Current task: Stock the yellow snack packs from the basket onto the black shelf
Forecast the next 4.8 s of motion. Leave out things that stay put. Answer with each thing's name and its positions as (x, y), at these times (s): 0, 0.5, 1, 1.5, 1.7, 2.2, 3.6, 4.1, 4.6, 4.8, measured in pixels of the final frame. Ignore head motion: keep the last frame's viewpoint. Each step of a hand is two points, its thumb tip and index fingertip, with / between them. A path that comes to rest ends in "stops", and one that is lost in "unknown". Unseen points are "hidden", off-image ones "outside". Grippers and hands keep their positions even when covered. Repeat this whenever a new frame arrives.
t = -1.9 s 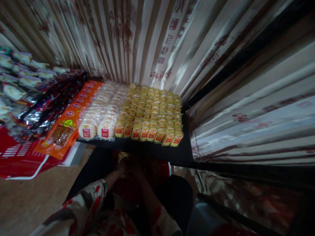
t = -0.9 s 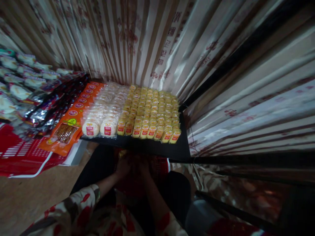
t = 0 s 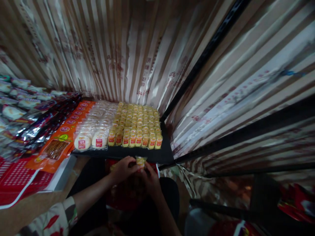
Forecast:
yellow snack pack with red label: (141, 161) (160, 144) (169, 110) (165, 111) (164, 112) (163, 113) (161, 114) stops
left hand: (139, 166)/(139, 164) (158, 143)/(161, 140) (168, 108)/(169, 106) (164, 110)/(165, 109) (162, 111)/(163, 111) (161, 112)/(161, 113) unknown
right hand: (142, 169)/(141, 161) (161, 149)/(162, 143) (170, 121)/(170, 119) (170, 119)/(167, 118) (169, 117)/(164, 115) unknown

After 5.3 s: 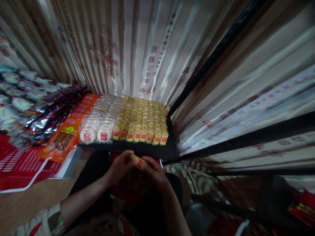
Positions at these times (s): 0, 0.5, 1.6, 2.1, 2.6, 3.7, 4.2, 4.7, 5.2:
yellow snack pack with red label: (138, 162) (167, 124) hidden hidden (168, 111) stops
left hand: (134, 160)/(134, 154) (166, 123)/(170, 115) (170, 111)/(170, 112) (172, 110)/(172, 110) (174, 126)/(180, 126) unknown
right hand: (144, 163)/(142, 159) (172, 131)/(173, 125) (170, 117)/(169, 114) (170, 115)/(167, 115) (172, 116)/(168, 116) unknown

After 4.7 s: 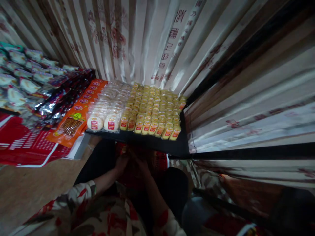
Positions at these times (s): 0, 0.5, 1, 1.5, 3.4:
yellow snack pack with red label: hidden (143, 161) (161, 151) (171, 139) hidden
right hand: (134, 163)/(130, 157) (147, 157)/(145, 162) (171, 141)/(163, 147) (181, 137)/(176, 134) (185, 115)/(181, 113)

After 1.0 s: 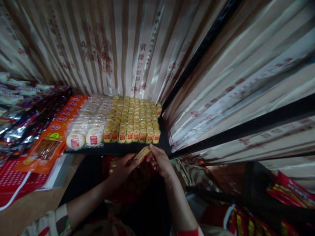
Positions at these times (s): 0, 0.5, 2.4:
yellow snack pack with red label: (143, 155) (150, 142) hidden
left hand: (139, 161)/(140, 157) (146, 140)/(148, 147) (165, 109)/(165, 109)
right hand: (150, 144)/(146, 151) (158, 139)/(155, 137) (162, 119)/(160, 117)

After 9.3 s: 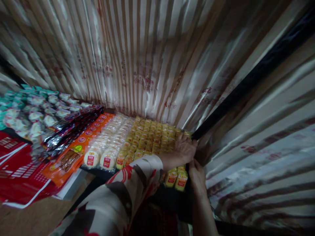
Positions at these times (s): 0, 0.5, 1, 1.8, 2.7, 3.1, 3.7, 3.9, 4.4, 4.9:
left hand: (192, 148)/(192, 146) (146, 165)/(153, 161) (92, 154)/(90, 146) (92, 156)/(92, 148) (92, 156)/(93, 145) (94, 155)/(93, 144) (85, 154)/(89, 145) (78, 155)/(83, 146) (83, 155)/(85, 147) (83, 148)/(88, 144)
right hand: (190, 159)/(188, 157) (194, 164)/(194, 159) (153, 199)/(157, 186) (104, 192)/(106, 185) (101, 166)/(99, 159) (97, 161)/(96, 153) (97, 158)/(90, 151) stops

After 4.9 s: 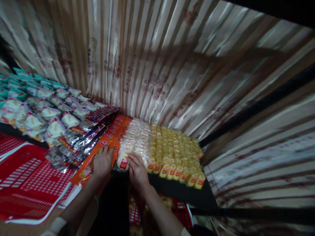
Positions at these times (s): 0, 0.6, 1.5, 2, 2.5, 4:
left hand: (112, 154)/(114, 150) (116, 155)/(115, 152) (127, 167)/(126, 160) stops
right hand: (132, 165)/(125, 158) (138, 177)/(132, 168) (140, 181)/(135, 171) (139, 185)/(133, 174) (139, 182)/(136, 169) (142, 184)/(140, 169)

